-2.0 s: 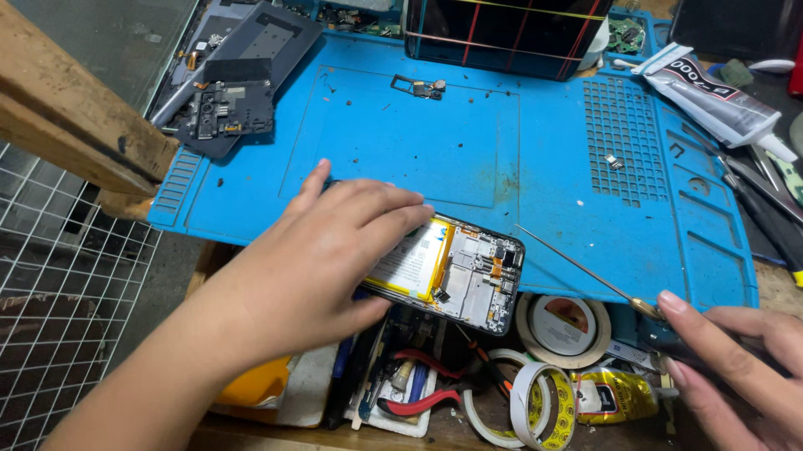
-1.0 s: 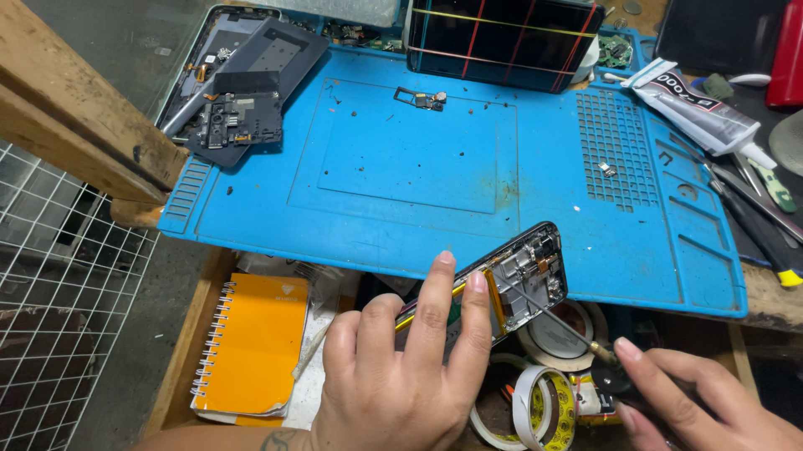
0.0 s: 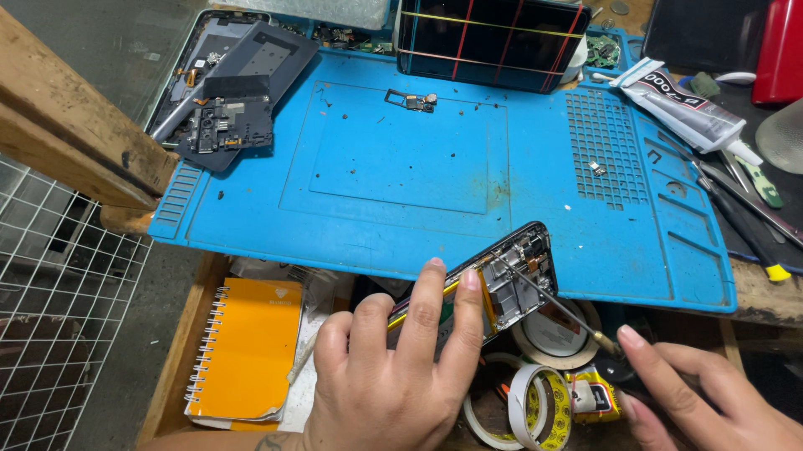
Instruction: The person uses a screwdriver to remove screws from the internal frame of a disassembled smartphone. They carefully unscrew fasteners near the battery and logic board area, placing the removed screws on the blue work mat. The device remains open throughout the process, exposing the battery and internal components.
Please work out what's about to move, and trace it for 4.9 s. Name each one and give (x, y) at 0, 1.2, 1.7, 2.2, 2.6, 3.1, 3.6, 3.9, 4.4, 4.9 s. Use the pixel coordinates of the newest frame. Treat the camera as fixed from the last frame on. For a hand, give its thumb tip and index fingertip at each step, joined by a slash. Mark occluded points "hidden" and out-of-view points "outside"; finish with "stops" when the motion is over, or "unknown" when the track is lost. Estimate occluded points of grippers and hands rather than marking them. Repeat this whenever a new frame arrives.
long screwdriver with black handle: (606, 342) (578, 330) (591, 326) (589, 326) (594, 329) (596, 331) (600, 332) (600, 332) (601, 333) (609, 332)
left hand: (453, 323)/(465, 275) (470, 369)/(461, 268) (467, 359)/(460, 267) (468, 356)/(460, 267) (468, 355)/(458, 268) (466, 346)/(458, 266) (451, 326)/(454, 266) (440, 323)/(455, 267) stops
right hand: (626, 396)/(627, 337) (598, 385)/(601, 323) (613, 380)/(613, 320) (609, 381)/(611, 320) (611, 383)/(614, 322) (616, 386)/(620, 324) (618, 383)/(623, 325) (619, 385)/(621, 327) (622, 387)/(622, 330) (629, 387)/(630, 328)

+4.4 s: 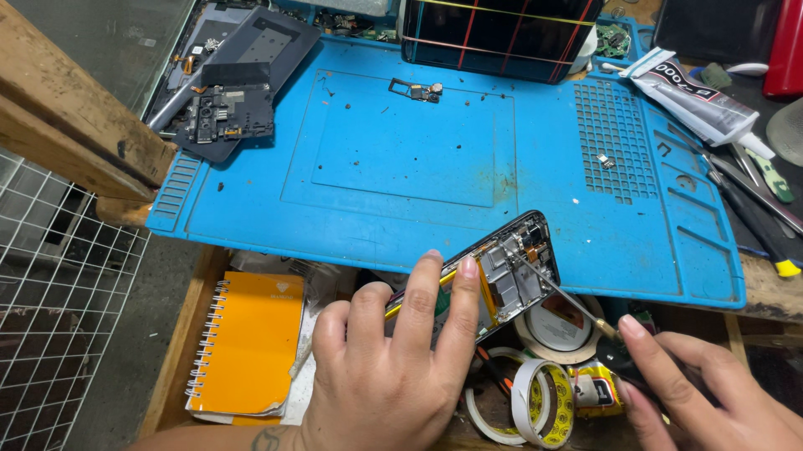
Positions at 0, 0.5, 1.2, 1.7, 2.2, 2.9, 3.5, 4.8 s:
opened smartphone with exposed battery: (457, 288) (455, 288) (454, 289) (455, 290) (456, 286) (447, 301) stops
long screwdriver with black handle: (606, 328) (614, 327) (603, 335) (605, 337) (619, 343) (608, 341) (607, 350) (606, 348)
left hand: (449, 318)/(461, 264) (448, 318)/(460, 263) (449, 315)/(461, 262) (451, 315)/(462, 263) (456, 316)/(471, 263) (448, 319)/(474, 267) stops
right hand: (626, 383)/(628, 325) (634, 382)/(636, 323) (626, 389)/(624, 331) (627, 390)/(628, 331) (639, 394)/(643, 339) (633, 395)/(627, 338) (631, 406)/(629, 349) (630, 400)/(629, 345)

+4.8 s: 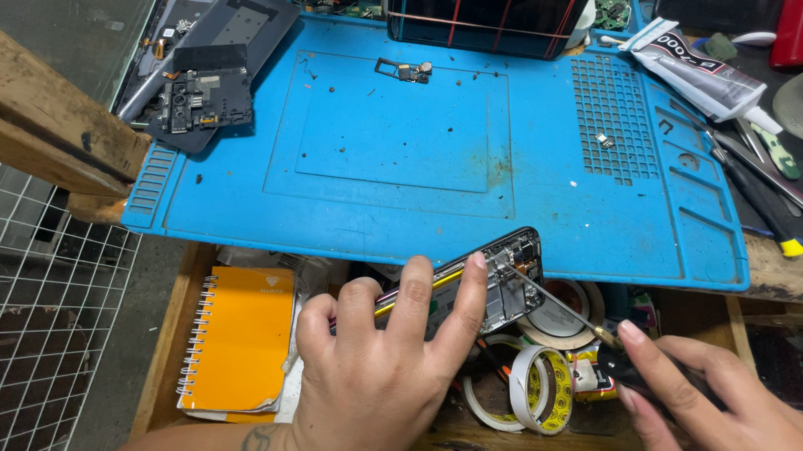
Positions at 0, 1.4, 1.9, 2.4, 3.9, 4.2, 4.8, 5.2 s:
opened smartphone with exposed battery: (442, 294) (438, 293) (438, 293) (440, 295) (439, 292) (438, 292) (439, 293) (408, 276)
long screwdriver with black handle: (605, 336) (587, 332) (583, 328) (591, 338) (615, 330) (615, 328) (605, 333) (703, 315)
left hand: (436, 314)/(470, 257) (434, 310)/(464, 253) (432, 312)/(463, 252) (432, 311)/(465, 255) (432, 315)/(469, 253) (432, 314)/(469, 255) (433, 312)/(472, 251) (401, 334)/(448, 227)
right hand: (628, 388)/(628, 333) (602, 386)/(610, 326) (602, 386)/(608, 323) (612, 391)/(614, 332) (634, 387)/(642, 328) (636, 386)/(641, 327) (630, 389)/(635, 331) (705, 361)/(744, 304)

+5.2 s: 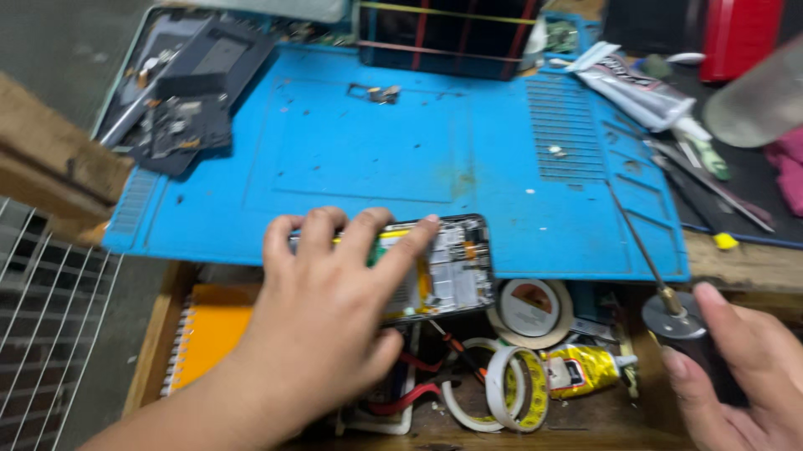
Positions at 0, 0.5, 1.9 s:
opened smartphone with exposed battery: (394, 269) (397, 237) (409, 218)
long screwdriver with black handle: (670, 303) (649, 298) (628, 250)
left hand: (388, 327)/(431, 221) (418, 302)/(450, 200) (460, 231)/(499, 191)
right hand: (674, 347)/(705, 291) (656, 349)/(673, 282) (666, 294)/(641, 237)

